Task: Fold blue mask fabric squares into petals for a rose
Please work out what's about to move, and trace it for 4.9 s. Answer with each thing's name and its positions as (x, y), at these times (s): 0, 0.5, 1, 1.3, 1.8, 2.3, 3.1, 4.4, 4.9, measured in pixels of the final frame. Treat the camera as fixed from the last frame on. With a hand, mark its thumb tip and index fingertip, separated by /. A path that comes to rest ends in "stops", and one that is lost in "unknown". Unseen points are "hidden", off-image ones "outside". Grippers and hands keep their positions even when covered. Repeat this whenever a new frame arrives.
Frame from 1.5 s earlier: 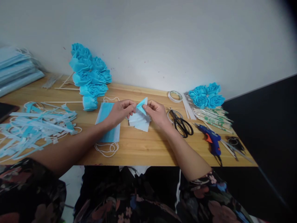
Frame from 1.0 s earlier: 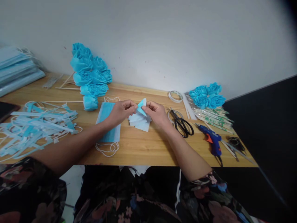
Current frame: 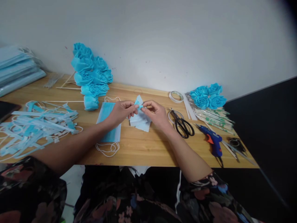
right hand: (141, 109)/(142, 108) (141, 109)/(141, 110) (142, 109)/(143, 110) (141, 109)/(142, 109) (141, 108)/(144, 111) (144, 104)/(145, 107) (143, 105)/(146, 109) (142, 105)/(148, 111) (142, 106)/(144, 110)

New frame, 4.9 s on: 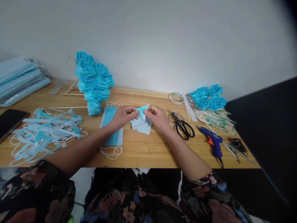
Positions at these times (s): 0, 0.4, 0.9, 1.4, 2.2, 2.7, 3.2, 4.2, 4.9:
blue mask fabric square: (143, 110) (143, 110) (143, 112) (147, 108) (145, 104) (145, 103) (145, 104) stops
left hand: (139, 112)/(137, 117) (140, 113)/(137, 118) (141, 111)/(138, 115) (149, 110)/(141, 112) (145, 107)/(141, 112) (145, 107)/(142, 111) (144, 106)/(140, 112) (145, 105)/(141, 114) (147, 106)/(143, 111)
right hand: (142, 111)/(145, 114) (143, 111)/(147, 115) (143, 113)/(147, 116) (152, 105)/(151, 111) (150, 107)/(149, 108) (148, 109)/(149, 111) (150, 105)/(147, 104) (148, 109)/(150, 112) (147, 109)/(150, 113)

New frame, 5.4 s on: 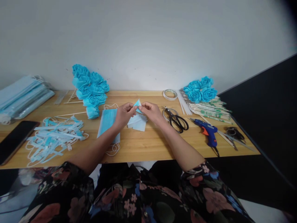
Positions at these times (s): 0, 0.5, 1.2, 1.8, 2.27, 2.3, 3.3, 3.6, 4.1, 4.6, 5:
right hand: (138, 107)/(141, 110) (142, 104)/(143, 108) (139, 106)/(144, 110) (140, 106)/(143, 110) (139, 107)/(142, 110) (139, 107)/(142, 110) (140, 108)/(135, 103) (138, 109)/(136, 109) (138, 108)/(141, 108) stops

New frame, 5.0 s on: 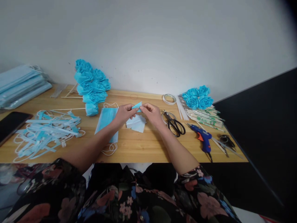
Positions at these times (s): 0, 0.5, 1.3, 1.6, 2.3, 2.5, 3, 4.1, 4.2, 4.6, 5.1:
right hand: (140, 108)/(140, 110) (141, 108)/(140, 108) (142, 108)/(136, 107) (143, 106)/(139, 102) (140, 108)/(141, 109) (140, 108)/(141, 110) (141, 108)/(142, 110) (143, 104)/(142, 109) (143, 104)/(142, 108) (140, 108)/(140, 110) (140, 108)/(142, 111)

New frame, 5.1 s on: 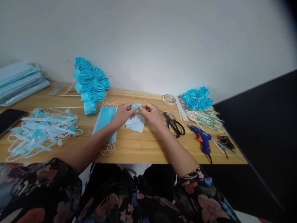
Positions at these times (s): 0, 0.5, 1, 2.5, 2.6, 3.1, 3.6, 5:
right hand: (140, 108)/(141, 111) (141, 106)/(141, 109) (140, 107)/(141, 110) (140, 107)/(141, 110) (140, 107)/(141, 110) (154, 98)/(152, 99) (168, 115)/(167, 115) (145, 111)/(141, 110)

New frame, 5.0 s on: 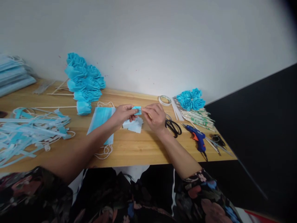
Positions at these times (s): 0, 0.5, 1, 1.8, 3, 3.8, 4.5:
right hand: (143, 110)/(139, 109) (143, 110)/(139, 110) (141, 110)/(138, 110) (141, 112)/(136, 111) (141, 111)/(140, 102) (159, 102)/(156, 97) (161, 111)/(159, 110)

